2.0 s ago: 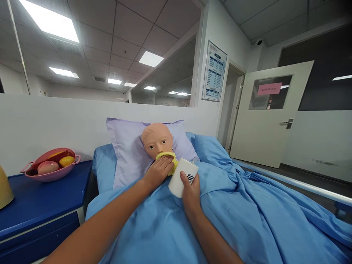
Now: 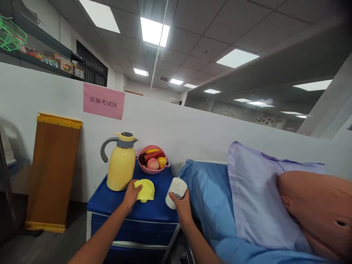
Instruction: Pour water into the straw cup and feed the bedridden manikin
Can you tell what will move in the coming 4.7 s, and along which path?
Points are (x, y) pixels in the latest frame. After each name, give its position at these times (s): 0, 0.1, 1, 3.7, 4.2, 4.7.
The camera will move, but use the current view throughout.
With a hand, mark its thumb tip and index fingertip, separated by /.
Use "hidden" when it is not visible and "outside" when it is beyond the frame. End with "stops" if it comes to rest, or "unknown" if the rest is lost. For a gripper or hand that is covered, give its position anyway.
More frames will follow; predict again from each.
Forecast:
white cup with straw: (176, 193) (171, 189) (169, 185) (169, 186) (167, 184) (162, 199)
left hand: (143, 184)/(140, 180) (143, 184)/(140, 179) (145, 182)/(145, 174) unknown
right hand: (171, 192)/(180, 184) (167, 188)/(175, 181) (164, 185)/(173, 178) (176, 215)/(186, 206) (161, 183)/(170, 178) (154, 196)/(165, 190)

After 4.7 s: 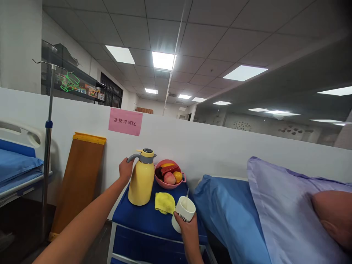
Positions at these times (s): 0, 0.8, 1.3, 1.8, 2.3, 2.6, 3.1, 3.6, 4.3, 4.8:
white cup with straw: (183, 214) outside outside outside outside outside outside outside outside outside
yellow thermos jug with gray handle: (142, 180) (134, 204) (140, 194) (145, 194) (145, 192) (144, 190) (144, 188) (143, 187) (139, 178) (138, 175)
left hand: (133, 159)/(133, 164) (166, 172)/(149, 180) (209, 189)/(183, 181) (227, 210)/(198, 192) (220, 213)/(201, 199) (222, 216)/(203, 200) (228, 218)/(210, 199) (221, 214)/(202, 199) unknown
right hand: (176, 211)/(185, 205) outside/(189, 253) outside outside outside outside outside outside outside unknown

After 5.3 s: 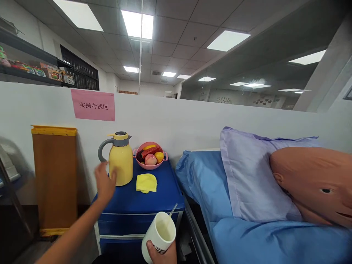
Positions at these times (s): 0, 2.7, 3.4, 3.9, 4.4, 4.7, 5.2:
yellow cloth: (146, 183) hidden (285, 227) (304, 245) (307, 247) stops
white cup with straw: (159, 237) outside outside outside outside outside outside
right hand: (150, 237)/(162, 225) outside outside outside outside outside outside

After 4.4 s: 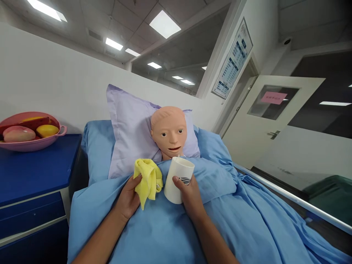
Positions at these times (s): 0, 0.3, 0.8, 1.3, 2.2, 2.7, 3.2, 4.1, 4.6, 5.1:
yellow cloth: (148, 179) (148, 179) (148, 178) (148, 179) (148, 179) (148, 180) (148, 180) (148, 180) (148, 179) (167, 151)
white cup with straw: (179, 180) (179, 181) (177, 182) (178, 182) (180, 181) (181, 181) (182, 179) (182, 180) (182, 179) (195, 177)
left hand: (143, 175)/(146, 171) (143, 175)/(146, 170) (144, 175)/(146, 170) (144, 175)/(147, 171) (144, 176)/(147, 170) (144, 176)/(146, 172) (144, 176)/(147, 171) (144, 177)/(146, 171) (145, 175)/(147, 170) (167, 158)/(160, 149)
right hand: (173, 175)/(175, 168) (174, 176)/(174, 170) (172, 179)/(173, 172) (173, 177)/(173, 170) (178, 174)/(175, 169) (180, 172)/(175, 169) (181, 171)/(176, 169) (182, 171)/(176, 169) (181, 172)/(180, 166) (192, 171)/(196, 166)

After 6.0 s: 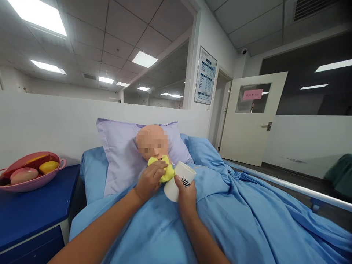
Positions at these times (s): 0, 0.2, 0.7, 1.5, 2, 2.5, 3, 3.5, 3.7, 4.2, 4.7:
yellow cloth: (164, 167) (167, 162) (167, 163) (150, 176) (140, 189) stops
white cup with straw: (179, 182) (179, 182) (178, 182) (172, 184) (161, 193) (159, 193) stops
left hand: (162, 174)/(169, 172) (168, 167)/(174, 167) (165, 172)/(173, 168) (147, 176)/(144, 167) (135, 184)/(139, 180) stops
right hand: (175, 175)/(180, 171) (175, 174)/(180, 171) (175, 174)/(180, 170) (167, 179)/(173, 173) (155, 189)/(159, 180) (152, 190)/(156, 181) stops

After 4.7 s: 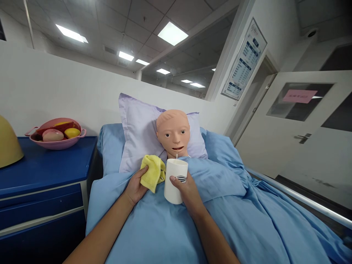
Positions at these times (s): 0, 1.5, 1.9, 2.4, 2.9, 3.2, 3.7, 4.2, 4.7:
yellow cloth: (153, 172) (153, 171) (153, 171) (153, 171) (153, 171) (153, 171) (152, 171) (153, 171) (173, 160)
white cup with straw: (175, 181) (176, 181) (176, 181) (176, 181) (176, 181) (177, 181) (176, 181) (181, 179) (196, 176)
left hand: (149, 166)/(154, 162) (149, 166)/(154, 163) (149, 166)/(154, 163) (149, 166)/(154, 163) (149, 166)/(154, 163) (149, 166)/(154, 163) (149, 166)/(154, 163) (150, 166)/(155, 163) (173, 158)/(168, 149)
right hand: (170, 175)/(173, 169) (170, 175)/(172, 169) (171, 174)/(172, 168) (171, 174)/(172, 168) (171, 174)/(173, 168) (171, 174)/(173, 168) (171, 175)/(173, 168) (175, 174)/(180, 166) (194, 168)/(197, 167)

